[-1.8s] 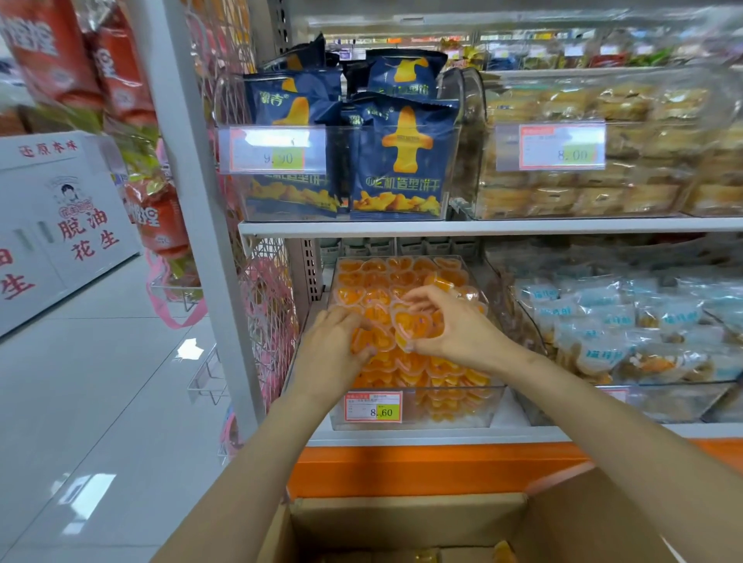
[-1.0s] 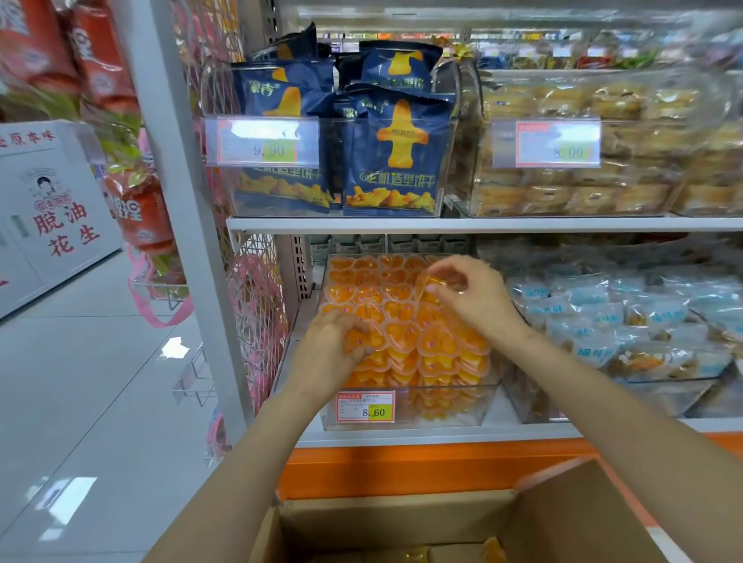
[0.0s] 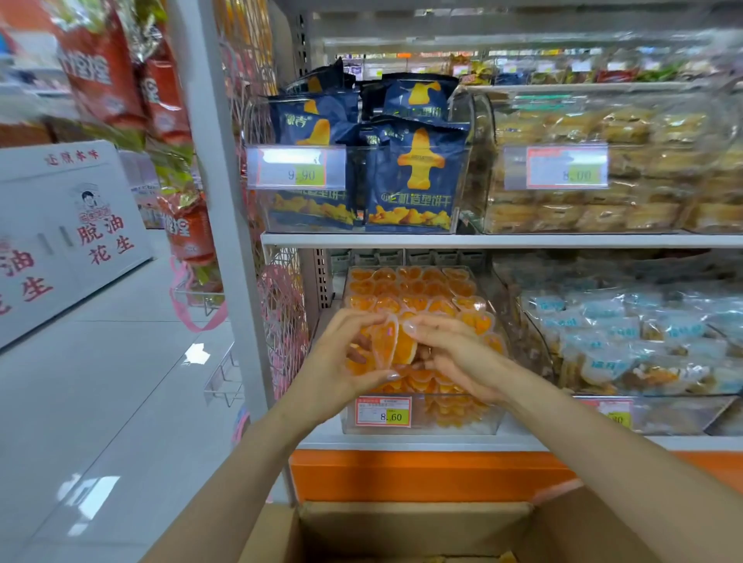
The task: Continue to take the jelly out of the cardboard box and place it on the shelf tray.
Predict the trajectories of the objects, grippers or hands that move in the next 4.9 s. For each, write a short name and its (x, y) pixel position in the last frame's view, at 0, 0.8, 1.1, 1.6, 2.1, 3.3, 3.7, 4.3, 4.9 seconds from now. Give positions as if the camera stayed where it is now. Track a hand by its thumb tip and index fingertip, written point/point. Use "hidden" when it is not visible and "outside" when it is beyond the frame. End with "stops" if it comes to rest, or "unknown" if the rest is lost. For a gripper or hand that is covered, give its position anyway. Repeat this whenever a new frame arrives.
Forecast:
heart-shaped orange jelly cup: (405, 340) (488, 344) (487, 346) (488, 347) hidden hidden hidden hidden hidden
heart-shaped orange jelly cup: (382, 341) (351, 344) (352, 344) (353, 342) hidden hidden (352, 339) stops
left hand: (402, 375)/(394, 312) (368, 364)/(355, 318) (368, 364)/(355, 320) (366, 360)/(363, 324) (368, 380)/(392, 347) (402, 368)/(412, 342) (415, 480)/(422, 463) outside outside
right hand: (398, 330)/(385, 330) (463, 317)/(455, 315) (460, 325)/(454, 322) (472, 334)/(462, 326) (458, 372)/(448, 348) (453, 373)/(452, 349) (466, 472)/(455, 461) outside outside

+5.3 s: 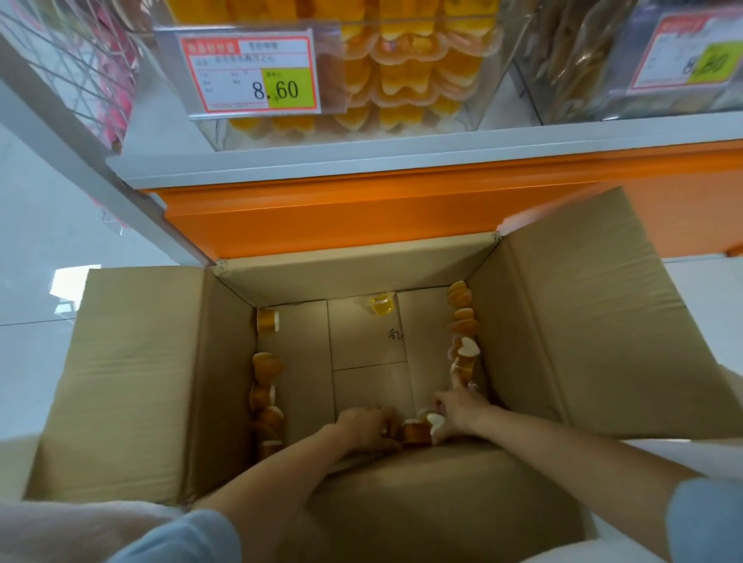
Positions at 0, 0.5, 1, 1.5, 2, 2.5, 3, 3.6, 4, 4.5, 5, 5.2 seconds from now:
bunch of orange jelly cups: (385, 434) (401, 424) (359, 396) hidden outside hidden outside outside outside outside hidden hidden
bunch of orange jelly cups: (426, 430) (442, 411) (444, 382) hidden outside outside outside hidden hidden hidden hidden hidden
left hand: (401, 445)/(391, 430) (406, 421)/(408, 401) (372, 381)/(378, 348) outside outside outside outside outside outside outside outside outside
right hand: (429, 436)/(430, 398) (434, 416)/(432, 391) (427, 375)/(429, 356) outside outside outside outside outside outside outside outside outside

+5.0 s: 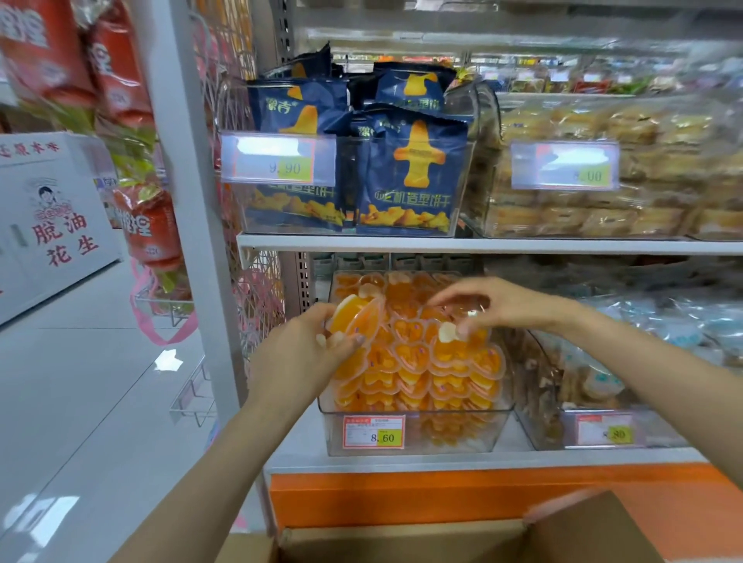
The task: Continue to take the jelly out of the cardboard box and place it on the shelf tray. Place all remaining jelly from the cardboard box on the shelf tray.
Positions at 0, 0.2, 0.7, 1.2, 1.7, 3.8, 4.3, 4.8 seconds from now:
bunch of orange jelly cups: (355, 329) (371, 321) (399, 313) (393, 319) (412, 320) hidden hidden hidden
left hand: (359, 327)/(347, 308) (377, 322)/(361, 300) (405, 320)/(386, 289) (417, 318)/(394, 307) (429, 310)/(394, 305) (348, 272)/(344, 261) unknown
right hand: (445, 339)/(428, 308) (450, 336)/(444, 313) (435, 300)/(419, 271) (447, 319)/(438, 288) (435, 330)/(428, 299) unknown

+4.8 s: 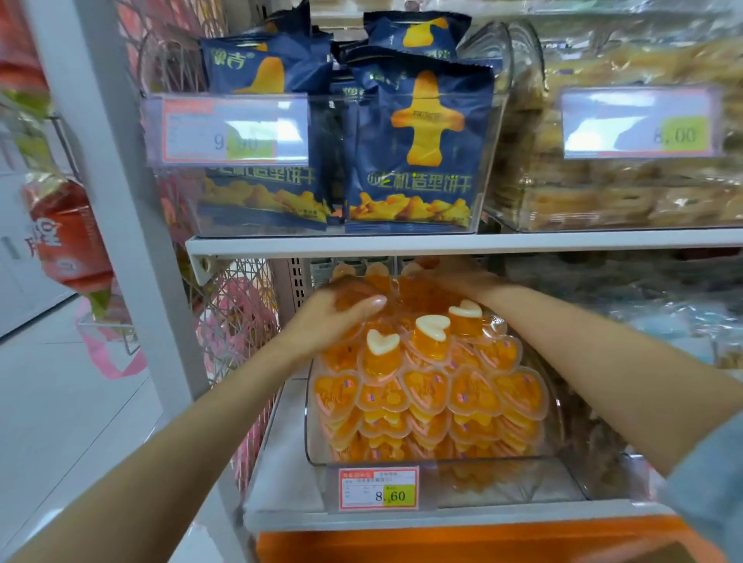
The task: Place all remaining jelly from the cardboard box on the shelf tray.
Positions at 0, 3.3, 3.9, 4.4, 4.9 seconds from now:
left hand: (383, 303)/(387, 295) (407, 317)/(400, 288) (352, 298)/(347, 278) (348, 382)/(348, 357) outside
right hand: (405, 274)/(411, 272) (445, 280)/(441, 264) (453, 299)/(453, 267) (428, 364)/(414, 342) outside

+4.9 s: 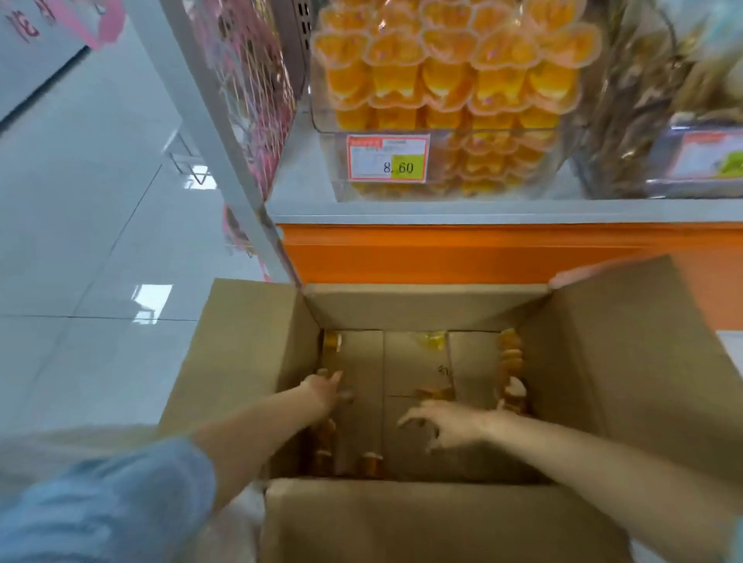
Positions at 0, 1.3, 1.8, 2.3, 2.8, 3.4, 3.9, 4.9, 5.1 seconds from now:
handful of orange jelly cups: (325, 400) (411, 367) outside outside outside stops
handful of orange jelly cups: (435, 395) (445, 368) outside outside stops
pair of orange jelly cups: hidden hidden hidden hidden (323, 384) (333, 395) (337, 399) (386, 411) (399, 406)
pair of orange jelly cups: (513, 380) (513, 380) (513, 380) (513, 380) (513, 380) (507, 376) (506, 374) (479, 394) (475, 390)
white-topped orange jelly cup: hidden (518, 414) (518, 414) (518, 414) (518, 414) (503, 410) (504, 406) hidden hidden
left hand: (327, 413)/(356, 383) (421, 392)/(425, 368) (468, 33)/outside (457, 5)/outside (425, 317)/(443, 297) (337, 396)/(347, 362) (346, 400)/(349, 381) (390, 418)/(398, 389) (401, 413)/(409, 382)
right hand: (426, 447)/(394, 419) (439, 383)/(427, 362) outside (478, 11)/outside (506, 322)/(480, 314) (500, 423)/(487, 367) (497, 410)/(493, 368) (467, 417)/(462, 391) (477, 431)/(459, 387)

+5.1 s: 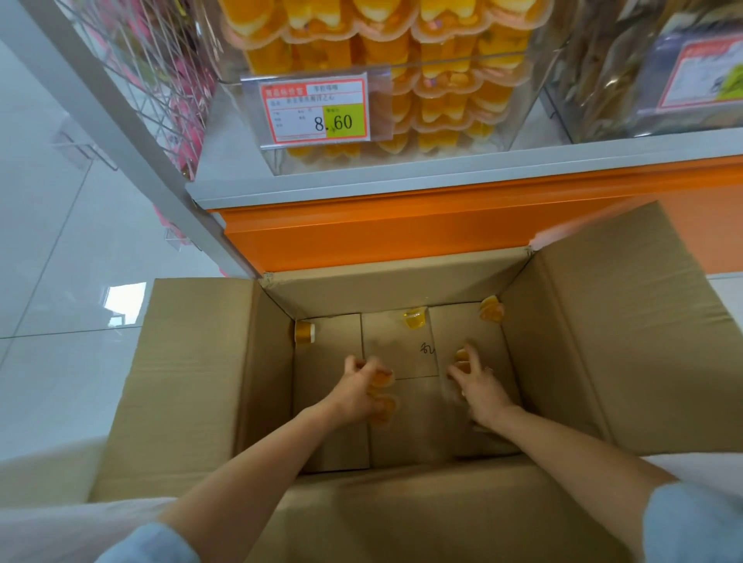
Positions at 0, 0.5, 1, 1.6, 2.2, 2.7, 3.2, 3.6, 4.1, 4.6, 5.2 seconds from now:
pair of orange jelly cups: (382, 392) (402, 356) outside outside outside outside outside outside outside outside hidden
pair of orange jelly cups: (461, 366) (449, 350) (558, 25) outside outside outside outside outside outside outside hidden
left hand: (384, 401)/(390, 367) (408, 368)/(413, 336) (378, 82)/outside outside outside outside outside outside outside (335, 315)/(338, 294) (309, 354)/(316, 329)
right hand: (466, 407)/(444, 364) (444, 355)/(433, 342) (543, 102)/outside outside outside outside outside outside outside (460, 299)/(432, 291) (491, 338)/(475, 319)

